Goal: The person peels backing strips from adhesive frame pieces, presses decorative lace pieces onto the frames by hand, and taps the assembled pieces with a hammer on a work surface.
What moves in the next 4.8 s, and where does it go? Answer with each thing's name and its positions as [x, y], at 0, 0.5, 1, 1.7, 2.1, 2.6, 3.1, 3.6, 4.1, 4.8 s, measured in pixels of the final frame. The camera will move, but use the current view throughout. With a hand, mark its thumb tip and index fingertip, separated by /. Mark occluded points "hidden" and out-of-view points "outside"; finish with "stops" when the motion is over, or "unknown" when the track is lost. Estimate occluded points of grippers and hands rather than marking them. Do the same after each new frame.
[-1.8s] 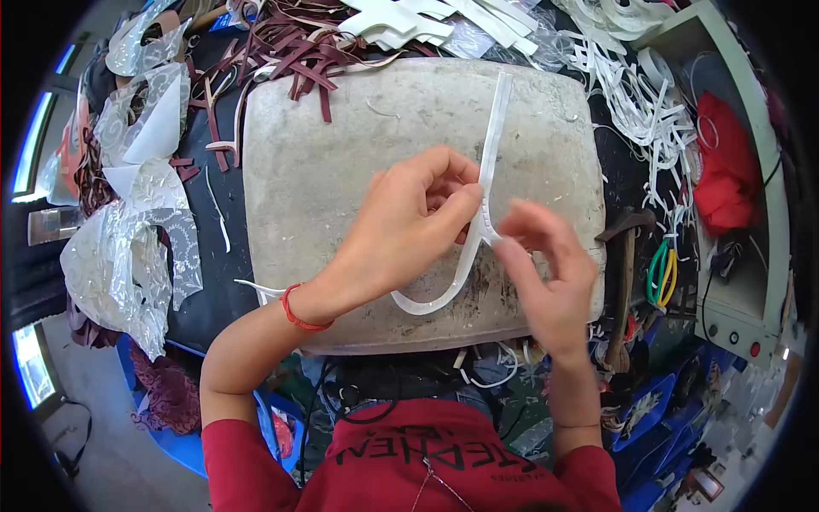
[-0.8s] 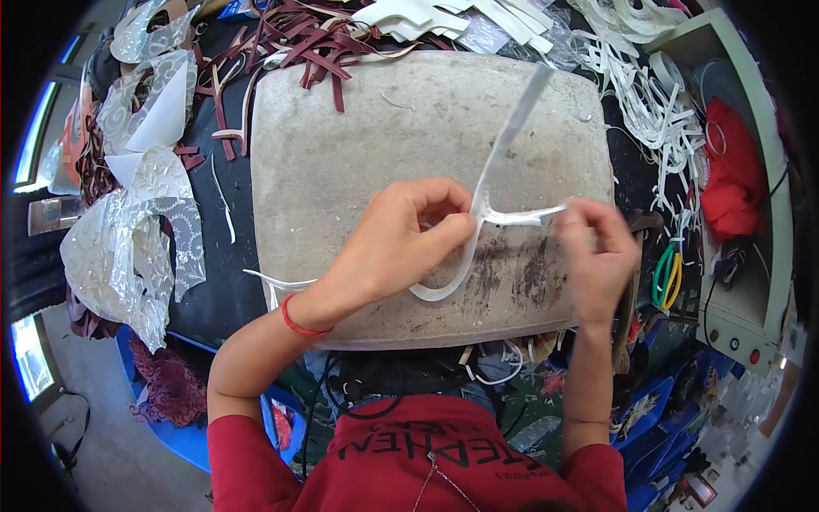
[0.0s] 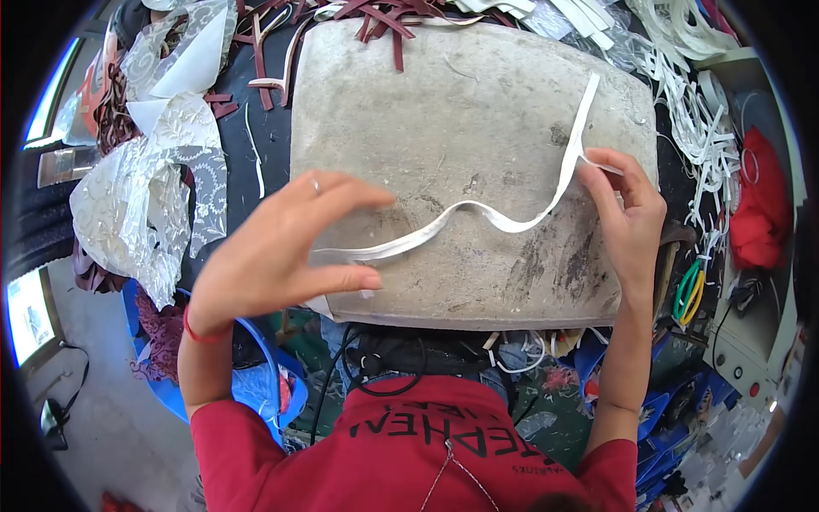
thin white U-shaped frame strip: [493, 218] [420, 198] [374, 205] [416, 198] [403, 212] [350, 189] [364, 290] [457, 282] [480, 278] [450, 352]
small white backing strip: [601, 166] [616, 202] [628, 238] stops
small white backing strip: hidden hidden hidden [442, 292] [590, 275] [610, 259] stops
left hand: [371, 252]/[381, 204] [352, 250]/[368, 236] [399, 247]/[424, 252] [423, 301]/[432, 298] [384, 290]/[390, 268] [343, 273]/[357, 257] [295, 230]/[321, 220] [391, 225]/[415, 194] [373, 206]/[398, 154] [222, 177]/[213, 154]
right hand: [584, 169]/[587, 156] [619, 108]/[624, 89] [446, 278]/[446, 260] [452, 301]/[445, 286] [602, 275]/[602, 260] [464, 225]/[453, 175] [514, 273]/[484, 263] [529, 240]/[533, 207] [435, 261]/[425, 235] [464, 259]/[465, 216]

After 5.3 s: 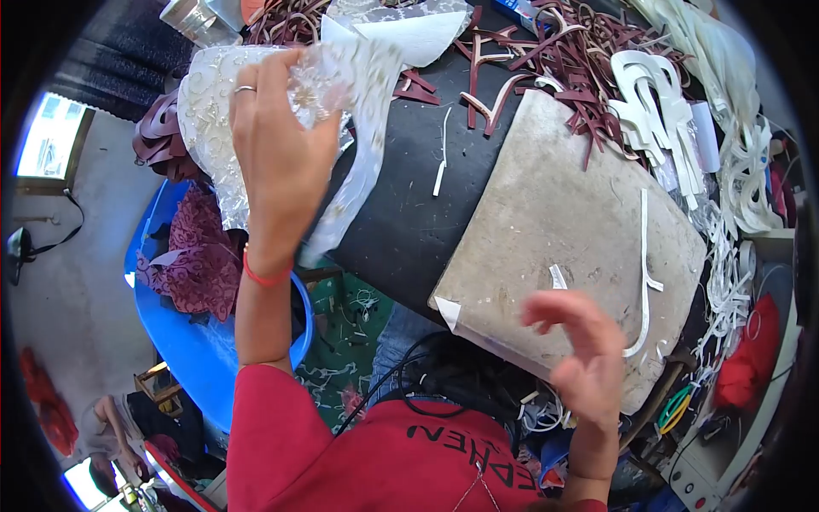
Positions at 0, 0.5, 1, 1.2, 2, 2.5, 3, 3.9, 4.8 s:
thin white U-shaped frame strip: [632, 349] [632, 349] [632, 349] [632, 349] [618, 329] [624, 329] [628, 332] [625, 337] [611, 348]
white lace piece with solid toe cap: [352, 90] [695, 312] [627, 438] [624, 434] [613, 410] [623, 399] [621, 383] [613, 362] [607, 358]
left hand: [338, 92]/[299, 54] [668, 253]/[687, 133] [550, 330]/[553, 284] [550, 331]/[553, 286] [536, 311]/[552, 300] [540, 311]/[551, 301] [542, 342]/[575, 328] [558, 359]/[586, 341] [557, 398]/[589, 364]
right hand: [537, 380]/[535, 297] [718, 338]/[756, 297] [598, 430]/[642, 418] [592, 431]/[635, 416] [592, 420]/[630, 403] [616, 406]/[654, 391] [612, 401]/[641, 378] [609, 379]/[623, 362] [620, 386]/[642, 344]

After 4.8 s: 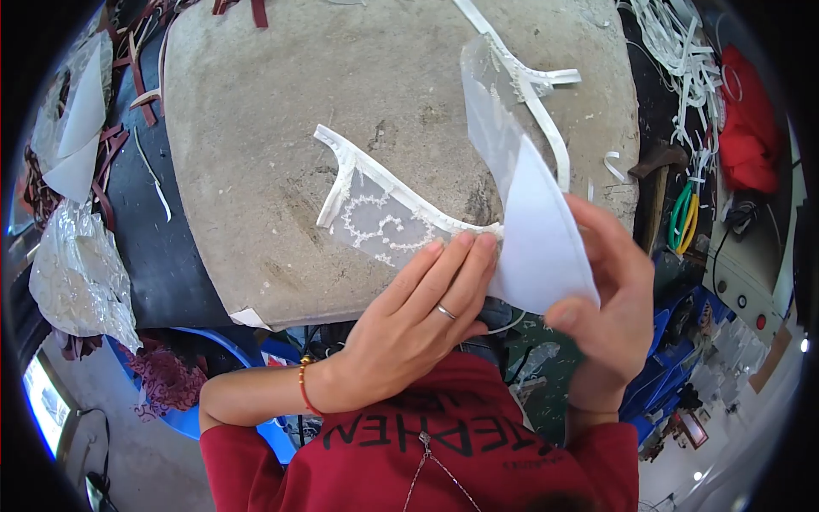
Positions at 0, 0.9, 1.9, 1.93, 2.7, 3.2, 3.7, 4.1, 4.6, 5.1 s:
thin white U-shaped frame strip: [493, 232] [507, 236] [513, 233] [507, 235] [502, 237] [509, 232] [522, 282] [520, 288] [530, 290] [528, 306]
white lace piece with solid toe cap: [525, 224] [543, 262] [515, 264] [507, 266] [514, 261] [531, 261] [524, 322] [499, 337] [532, 332] [534, 346]
left hand: [467, 323]/[483, 261] [456, 321]/[481, 264] [468, 328]/[485, 249] [468, 338]/[482, 259] [502, 318]/[517, 241] [501, 311]/[515, 245] [653, 114]/[617, 139] [592, 48]/[582, 95] [659, 100]/[633, 142] [647, 99]/[623, 154]
right hand: [525, 316]/[555, 196] [536, 252]/[541, 216] [552, 237]/[564, 218] [540, 241]/[553, 224] [542, 213]/[561, 201] [555, 180]/[585, 153] [636, 221]/[637, 201] [614, 335]/[633, 322] [635, 204]/[640, 190] [631, 228]/[649, 210]

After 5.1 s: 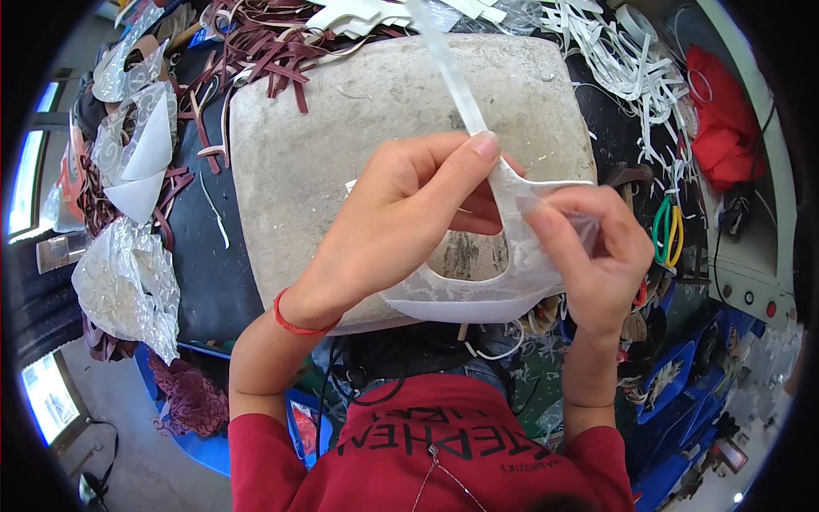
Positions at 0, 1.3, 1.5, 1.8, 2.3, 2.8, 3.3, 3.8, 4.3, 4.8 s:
thin white U-shaped frame strip: [477, 283] [470, 285] [482, 272] [478, 301] [469, 294] [471, 293] [482, 276] [478, 273] [476, 272] [471, 269]
white lace piece with solid toe cap: [473, 298] [471, 301] [484, 295] [481, 318] [485, 301] [483, 301] [501, 291] [501, 283] [499, 282] [496, 278]
left hand: [490, 133]/[519, 170] [492, 189]/[496, 202] [501, 201]/[503, 205] [499, 199]/[499, 189] [484, 188]/[494, 193] [483, 192]/[496, 190] [474, 200]/[492, 198] [474, 191]/[480, 200] [466, 190]/[487, 198] [459, 190]/[477, 202]
right hand: [531, 214]/[540, 199] [507, 233]/[518, 210] [505, 250]/[521, 233] [512, 255]/[522, 232] [537, 216]/[553, 212] [543, 211]/[574, 167] [532, 212]/[524, 201] [523, 218]/[530, 201] [515, 210]/[526, 204] [508, 213]/[524, 205]

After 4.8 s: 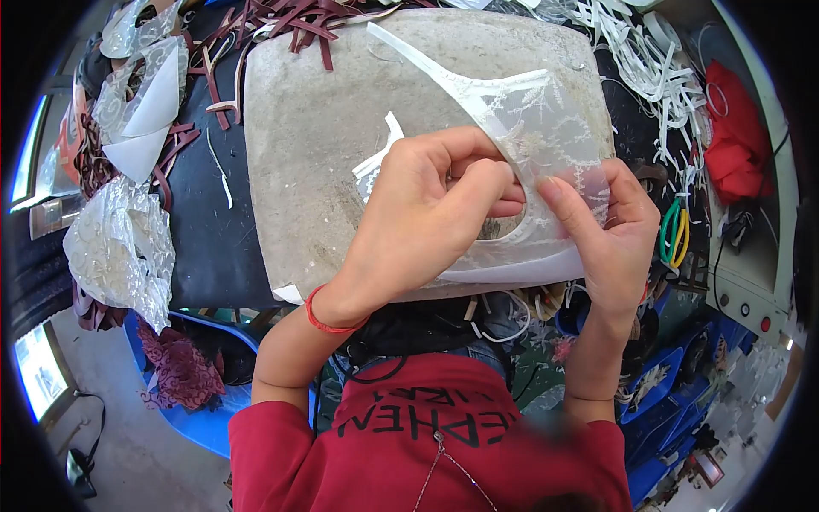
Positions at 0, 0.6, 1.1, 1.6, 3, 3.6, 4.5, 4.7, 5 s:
thin white U-shaped frame strip: [505, 241] [518, 220] [525, 200] [516, 230] [500, 198] [491, 243] [483, 256] [473, 245] [420, 187]
white lace piece with solid toe cap: [530, 252] [538, 240] [525, 243] [522, 249] [517, 221] [487, 262] [483, 276] [478, 264] [434, 259]
left hand: [503, 156]/[517, 173] [525, 198]/[516, 208] [520, 186]/[515, 189] [507, 209]/[506, 206] [427, 179]/[409, 127] [419, 226]/[431, 209] [380, 202]/[384, 168] [385, 191]/[394, 162] [350, 194]/[374, 172]
right hand: [546, 188]/[561, 182] [552, 168]/[559, 153] [539, 193]/[555, 172] [536, 205]/[551, 153] [541, 188]/[554, 144] [507, 237]/[529, 178] [511, 248]/[533, 203] [561, 198]/[602, 154] [406, 206]/[402, 178]

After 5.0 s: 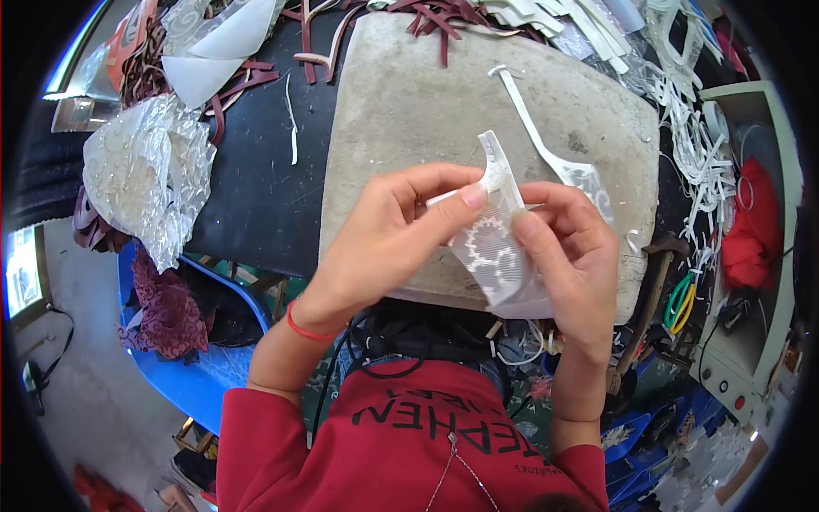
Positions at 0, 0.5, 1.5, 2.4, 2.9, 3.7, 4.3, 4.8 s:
thin white U-shaped frame strip: [518, 207] [515, 205] [517, 187] [478, 256] [750, 324] [669, 211] stops
white lace piece with solid toe cap: [512, 275] [515, 275] [509, 267] [494, 282] [751, 325] [623, 224] stops
left hand: [480, 196]/[489, 180] [456, 208]/[475, 188] [467, 225]/[473, 171] [453, 315]/[494, 290] outside outside unknown
right hand: [518, 222]/[514, 196] [508, 213]/[499, 204] [493, 202]/[506, 198] [531, 326]/[530, 250] [773, 285]/[762, 265] outside unknown

